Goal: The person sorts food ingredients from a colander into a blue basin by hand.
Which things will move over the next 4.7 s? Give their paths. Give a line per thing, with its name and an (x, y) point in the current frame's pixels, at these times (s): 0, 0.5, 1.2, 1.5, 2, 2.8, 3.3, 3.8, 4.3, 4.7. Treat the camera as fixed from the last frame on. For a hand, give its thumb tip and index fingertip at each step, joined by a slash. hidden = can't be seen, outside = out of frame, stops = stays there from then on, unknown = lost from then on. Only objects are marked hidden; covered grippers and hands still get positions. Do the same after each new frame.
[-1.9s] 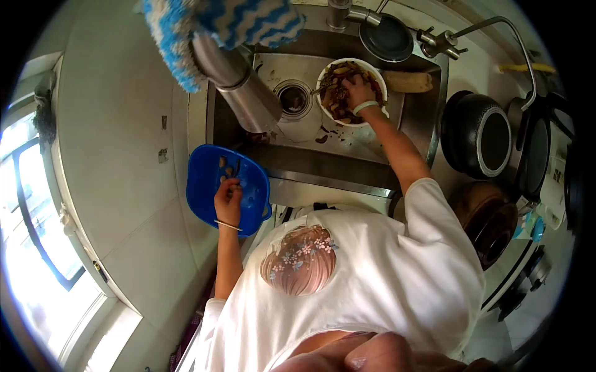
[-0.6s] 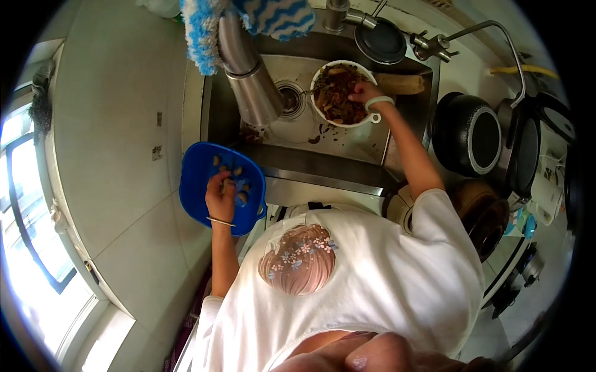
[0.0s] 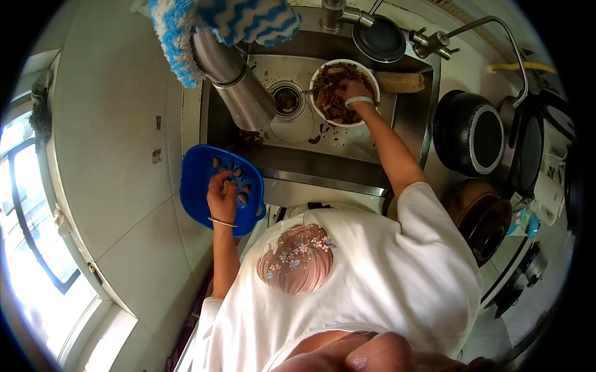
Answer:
white round colander of mixed vegetables: (344, 93) (344, 93) (344, 93) (344, 93) (344, 92) (332, 91) (321, 104) (322, 110) (315, 117) (312, 119)
left hand: (232, 184)/(229, 175) (234, 184)/(231, 173) (228, 177)/(226, 169) (232, 176)/(230, 168) (267, 154)/(269, 146) (313, 134)/(311, 127) (314, 138)/(309, 125) (316, 145)/(308, 131) (311, 152)/(304, 138) (312, 148)/(305, 132)
right hand: (339, 90)/(342, 86) (339, 78)/(338, 69) (366, 58)/(364, 49) (378, 4)/outside (368, 88)/(370, 83) (361, 105)/(360, 110) (355, 120)/(354, 114) (354, 127)/(354, 123) (349, 128)/(350, 126) (348, 126)/(346, 125)

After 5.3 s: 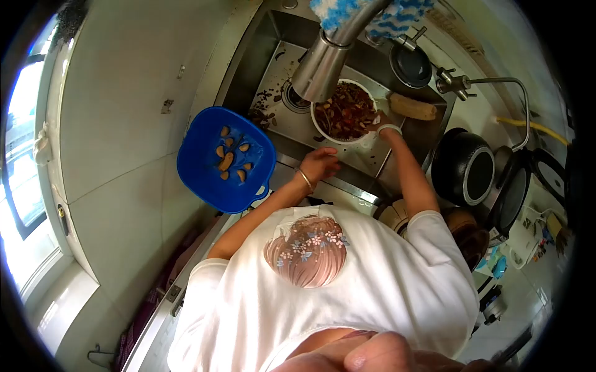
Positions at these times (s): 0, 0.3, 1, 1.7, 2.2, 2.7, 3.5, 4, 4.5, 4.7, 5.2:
left hand: (334, 159)/(335, 152) (332, 161)/(334, 155) (325, 161)/(328, 155) (310, 127)/(316, 117) (306, 96)/(307, 94) (314, 111)/(314, 103) (230, 170)/(227, 152) (250, 159)/(251, 145) (300, 105)/(307, 96) (308, 95)/(316, 85) (304, 110)/(302, 100)
right hand: (366, 126)/(374, 117) (330, 116)/(332, 115) (341, 109)/(342, 105) (313, 132)/(312, 123) (418, 30)/(421, 24) (414, 29)/(423, 17) (335, 104)/(335, 101) (317, 80)/(311, 84) (410, 35)/(409, 31) (408, 40)/(409, 38) (323, 112)/(325, 108)

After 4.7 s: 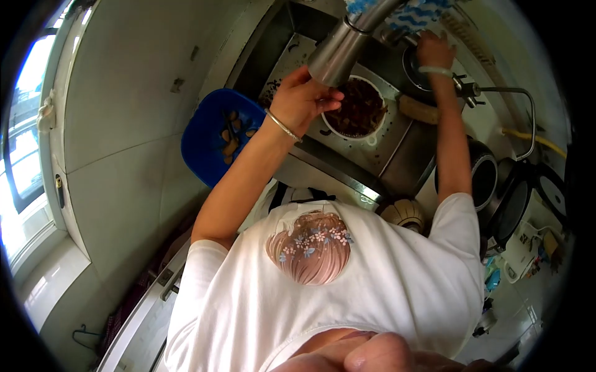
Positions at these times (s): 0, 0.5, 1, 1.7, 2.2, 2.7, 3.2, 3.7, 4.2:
left hand: (322, 82)/(331, 74) (316, 98)/(315, 89) (307, 102)/(308, 99) (325, 116)/(329, 109) (256, 141)/(255, 125) (279, 145)/(281, 129) (282, 148)/(284, 133) (288, 150)/(291, 134) (291, 148)/(295, 133)
right hand: (423, 43)/(424, 41) (332, 106)/(334, 103) (336, 90)/(326, 86) (385, 58)/(390, 46) (418, 39)/(433, 29) (335, 119)/(328, 104) (376, 118)/(371, 108) (351, 124)/(347, 119) (366, 119)/(367, 116)

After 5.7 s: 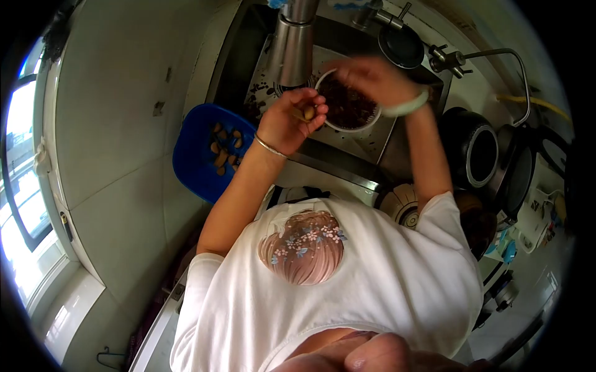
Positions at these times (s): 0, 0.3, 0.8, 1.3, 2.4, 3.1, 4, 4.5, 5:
small tan garlic clove: (308, 113) (305, 103) (301, 89) (288, 112) hidden hidden hidden hidden hidden
left hand: (295, 91)/(310, 92) (293, 77)/(300, 75) (305, 63)/(309, 71) (289, 86)/(295, 90) (284, 92)/(285, 86) (259, 101)/(263, 98) (275, 107)/(273, 96) (290, 91)/(296, 86) (227, 140)/(225, 124)
right hand: (344, 75)/(334, 67) (399, 8)/(405, 2) (364, 61)/(359, 56) (353, 106)/(354, 99) (334, 89)/(334, 84) (351, 90)/(349, 82) (306, 95)/(308, 90) (365, 103)/(363, 98) (359, 92)/(362, 81)

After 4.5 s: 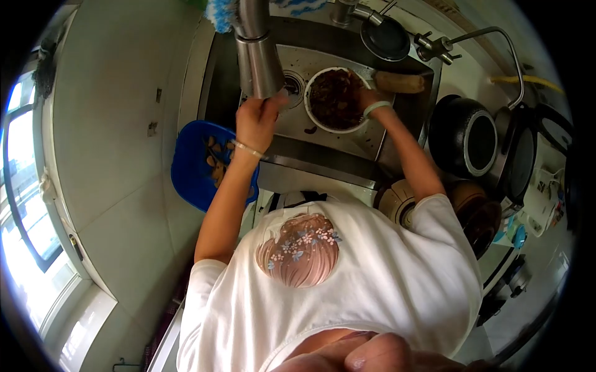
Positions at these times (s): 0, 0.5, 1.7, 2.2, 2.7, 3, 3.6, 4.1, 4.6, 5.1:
white round colander of mixed vegetables: (337, 100) (337, 99) (325, 95) (315, 111) (309, 137) (315, 145) (310, 143) (321, 137) (326, 142) (323, 144)
left hand: (272, 100)/(278, 95) (218, 155)/(214, 139) (321, 123)/(310, 113) (310, 147)/(308, 134) (301, 167)/(294, 149) (308, 171)/(298, 147) (296, 158)/(294, 132) (302, 158)/(308, 143) (302, 163)/(308, 144) (299, 166)/(307, 146)
right hand: (356, 101)/(354, 97) (349, 90)/(352, 79) (327, 82)/(338, 91) (379, 30)/(377, 32) (354, 64)/(356, 53) (347, 85)/(342, 85) (309, 158)/(299, 130) (368, 162)/(362, 151) (375, 149)/(375, 135) (364, 173)/(361, 162)

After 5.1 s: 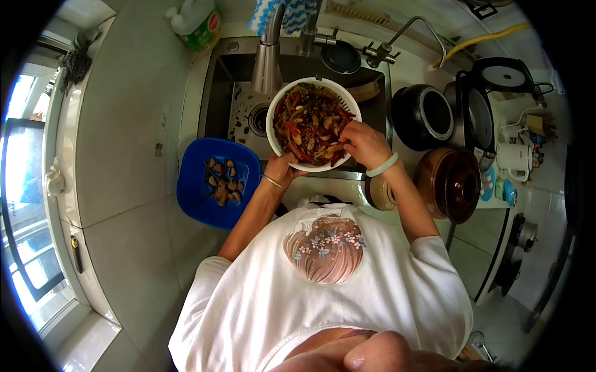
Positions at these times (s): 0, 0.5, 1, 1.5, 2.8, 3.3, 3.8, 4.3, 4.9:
yellow-brown ginger slice: (335, 148) (337, 149) (337, 151) (346, 138) hidden hidden hidden hidden hidden
left hand: (295, 158)/(298, 145) (296, 161)/(296, 145) (295, 163)/(295, 146) (297, 165)/(295, 147) (296, 167)/(296, 149) (294, 168)/(292, 145) (293, 164)/(289, 144) (292, 161)/(286, 139) (298, 163)/(296, 143)
right hand: (348, 149)/(344, 141) (348, 149)/(348, 144) (347, 154)/(344, 146) (350, 141)/(347, 139) (342, 139)/(339, 130) (327, 133)/(323, 124) (349, 114)/(356, 103) (346, 118)/(346, 127) (334, 130)/(335, 123)

